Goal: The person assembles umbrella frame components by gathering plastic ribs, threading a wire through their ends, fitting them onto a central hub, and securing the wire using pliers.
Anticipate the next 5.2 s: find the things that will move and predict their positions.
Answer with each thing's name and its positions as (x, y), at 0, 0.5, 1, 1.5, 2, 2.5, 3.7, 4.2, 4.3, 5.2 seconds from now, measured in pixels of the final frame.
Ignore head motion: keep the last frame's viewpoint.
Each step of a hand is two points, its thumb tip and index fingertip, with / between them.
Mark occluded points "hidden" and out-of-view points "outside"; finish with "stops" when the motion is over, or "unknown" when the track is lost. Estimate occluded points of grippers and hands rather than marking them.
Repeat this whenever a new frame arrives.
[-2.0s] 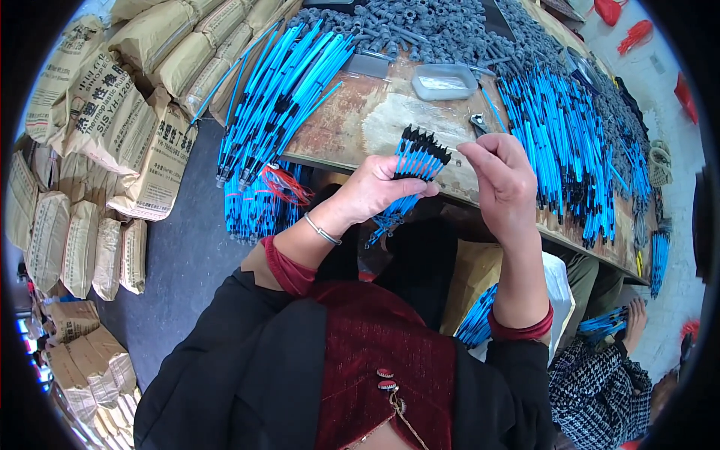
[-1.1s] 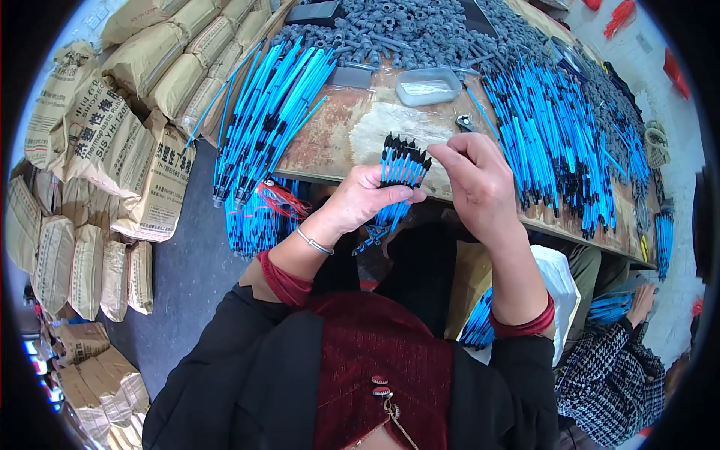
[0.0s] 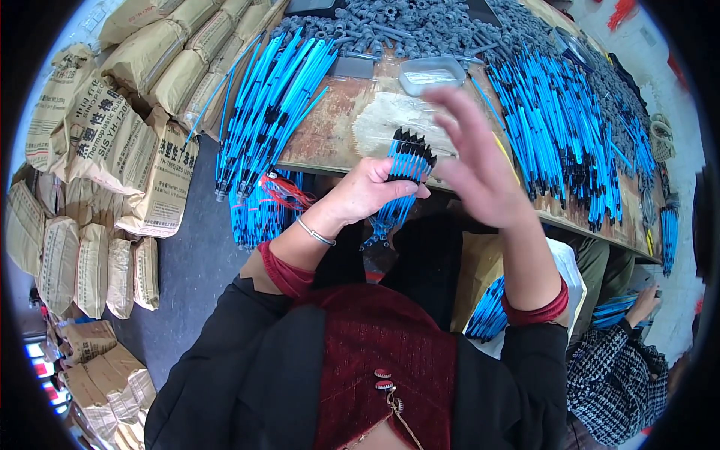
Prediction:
bundle of blue umbrella ribs: (403, 184) (395, 199) (395, 197) (399, 199) (403, 195) (404, 192) (407, 193) (407, 191) (407, 192) (409, 197)
thin metal wire: (413, 170) (405, 190) (400, 185) (403, 184) (405, 180) (406, 176) (411, 174) (413, 173) (412, 173) (418, 183)
thin metal wire: hidden (424, 76) (435, 107) (452, 170) (451, 164) (448, 158) (452, 161) (458, 163) stops
left hand: (414, 189)/(426, 180) (406, 201)/(419, 193) (410, 201)/(423, 191) (412, 202)/(423, 195) (417, 199)/(429, 187) (419, 197)/(430, 186) (418, 197)/(430, 189) (417, 197)/(428, 187) (417, 197)/(429, 187) (419, 202)/(430, 194)
right hand: (442, 138)/(439, 102) (436, 74)/(434, 71) (460, 99)/(455, 104) (473, 187)/(469, 174) (475, 182)/(466, 165) (474, 181)/(464, 161) (477, 189)/(468, 167) (482, 188)/(475, 168) (481, 188)/(475, 168) (476, 182)/(473, 166)

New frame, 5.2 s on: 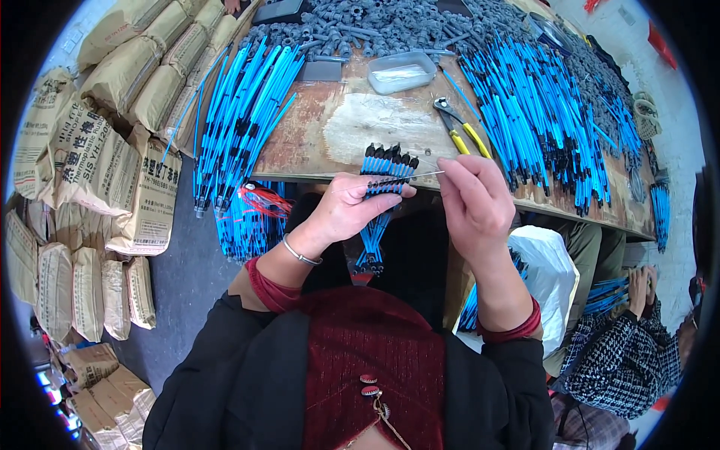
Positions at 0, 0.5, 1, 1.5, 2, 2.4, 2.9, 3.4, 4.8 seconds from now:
thin metal wire: (390, 181) (388, 182) (378, 182) (381, 188) (371, 183) (368, 188) (369, 191) (371, 193) (385, 186)
thin metal wire: (429, 161) (417, 160) (414, 155) (408, 156) (386, 154) (376, 159) (385, 164) (379, 165) (394, 169)
right hand: (448, 176)/(442, 159) (438, 167)/(432, 159) (435, 168)/(431, 155) (429, 168)/(422, 149) (416, 165)/(403, 148) (401, 177)/(393, 153) (411, 179)/(405, 157) (402, 179)/(393, 155) (433, 175)/(436, 167)

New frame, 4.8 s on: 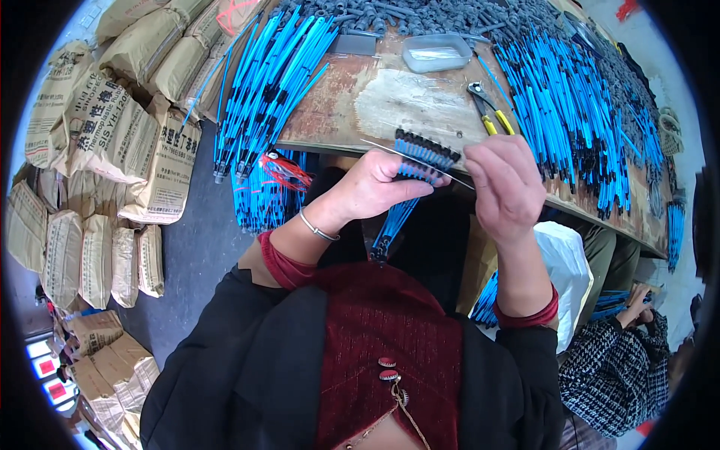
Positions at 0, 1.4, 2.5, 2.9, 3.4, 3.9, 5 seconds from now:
bundle of blue umbrella ribs: (409, 186) (398, 207) (407, 211) (405, 211) (403, 205) (396, 195) (392, 186)
thin metal wire: (417, 164) (388, 259) (397, 283) (395, 282) (388, 266) (384, 248) (378, 228)
thin metal wire: (432, 145) (417, 206) (421, 245) (421, 245) (414, 233) (406, 217) (402, 196)
thin metal wire: hidden hidden (462, 158) (458, 153) (445, 134) (430, 122) (419, 109)
left hand: (428, 190)/(442, 179) (391, 223)/(415, 211) (395, 229)/(417, 221) (399, 235)/(418, 222) (398, 227)/(417, 216) (393, 225)/(413, 208) (397, 213)/(411, 206)
right hand: (471, 156)/(475, 147) (467, 49)/(469, 43) (484, 171)/(476, 159) (479, 165)/(472, 155) (469, 144)/(459, 136) (456, 128)/(446, 121) (449, 120)/(439, 114)

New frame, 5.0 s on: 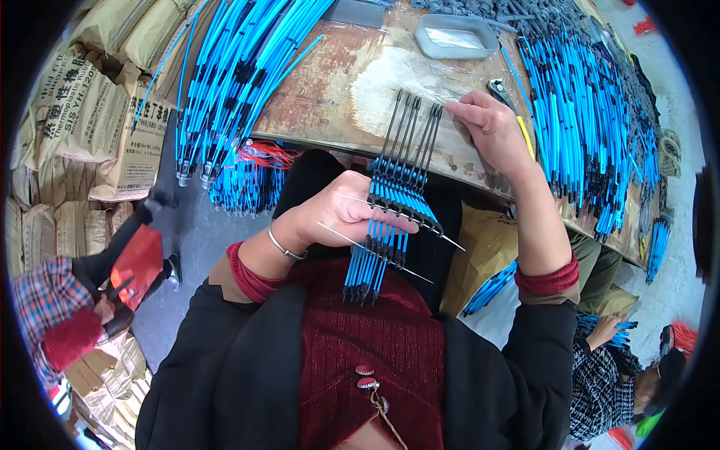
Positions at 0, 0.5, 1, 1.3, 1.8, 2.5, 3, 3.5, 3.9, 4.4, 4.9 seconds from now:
bundle of blue umbrella ribs: (394, 202) (393, 204) (396, 204) (394, 202) (396, 202) (391, 290) (378, 248) (391, 238) (382, 242) (387, 223) (387, 228)
thin metal wire: (375, 252) (377, 256) (380, 252) (379, 250) (379, 249) (365, 385) (369, 228) (402, 194) (399, 201) (407, 190) (395, 196)
thin metal wire: (405, 215) (406, 218) (410, 215) (410, 214) (411, 212) (384, 383) (395, 207) (400, 188) (397, 187) (410, 182) (396, 190)
left hand: (397, 236)/(414, 228) (396, 235)/(413, 232) (397, 233)/(414, 228) (395, 232)/(415, 226) (395, 230)/(415, 226) (382, 323)/(405, 318) (385, 265)/(395, 257) (395, 250)/(402, 228) (389, 223)/(399, 198) (370, 186)/(376, 182) (356, 161)/(364, 155)
right hand: (462, 117)/(451, 108) (449, 121)/(426, 104) (459, 126)/(441, 113) (455, 122)/(436, 109) (449, 114)/(429, 103) (422, 185)/(393, 176) (389, 256)/(368, 230) (375, 224)/(403, 202) (368, 227)/(394, 209) (377, 209)/(399, 194) (371, 210)/(391, 196)

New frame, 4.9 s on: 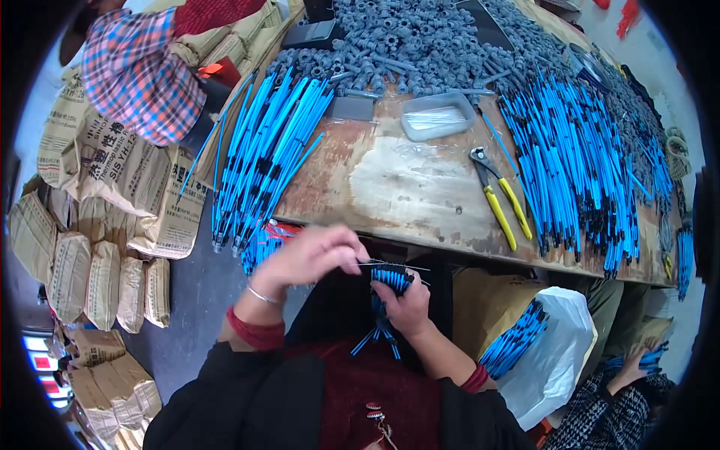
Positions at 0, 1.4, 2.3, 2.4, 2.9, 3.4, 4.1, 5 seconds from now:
bundle of blue umbrella ribs: (387, 298) (376, 304) (376, 299) (376, 300) (373, 301) (373, 303) (364, 302) (358, 311)
thin metal wire: (394, 270) (395, 267) (393, 261) (394, 262) (391, 263) (392, 267) (387, 258) (378, 267)
thin metal wire: (394, 264) (381, 259) (378, 256) (379, 256) (372, 259) (375, 259) (372, 252) (362, 265)
gray plastic hub: hidden (344, 253) (356, 249) (357, 248) (349, 254) (353, 253) (346, 258) (336, 274)
left hand: (347, 241)/(354, 236) (333, 253)/(348, 232) (361, 273)/(355, 228) (360, 272)/(354, 227) (349, 281)/(351, 233) (352, 273)/(350, 242) (343, 271)/(341, 242) (333, 288)/(342, 262)
right hand: (372, 283)/(390, 270) (366, 286)/(381, 275) (366, 279)/(382, 266) (365, 279)/(382, 266) (362, 281)/(378, 268) (364, 282)/(379, 269) (362, 277)/(371, 261) (354, 290)/(357, 281)

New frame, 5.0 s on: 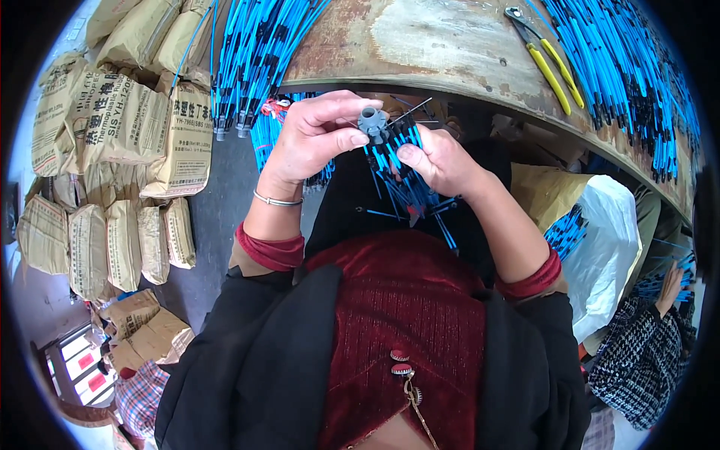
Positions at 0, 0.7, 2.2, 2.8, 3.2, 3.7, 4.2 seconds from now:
bundle of blue umbrella ribs: (401, 174) (419, 166) (385, 169) (387, 172) (388, 184) (377, 184) (396, 188)
thin metal wire: (421, 123) (439, 112) hidden hidden hidden hidden hidden
thin metal wire: (403, 116) (426, 104) (376, 116) (377, 118) (382, 138) (365, 133) hidden
gray plastic hub: (372, 123) (407, 106) (355, 117) (356, 113) (355, 135) (346, 129) (369, 134)
left hand: (369, 142)/(380, 106) (397, 124)/(399, 90) (367, 132)/(369, 106) (382, 122)/(374, 106) (388, 158)/(382, 126) (383, 136)/(375, 125) (399, 138)/(394, 135)
right hand: (394, 149)/(395, 144) (414, 136)/(401, 133) (379, 147)/(388, 147) (378, 146)/(388, 139) (391, 166)/(390, 155) (378, 159)/(376, 146) (547, 68)/(556, 58)

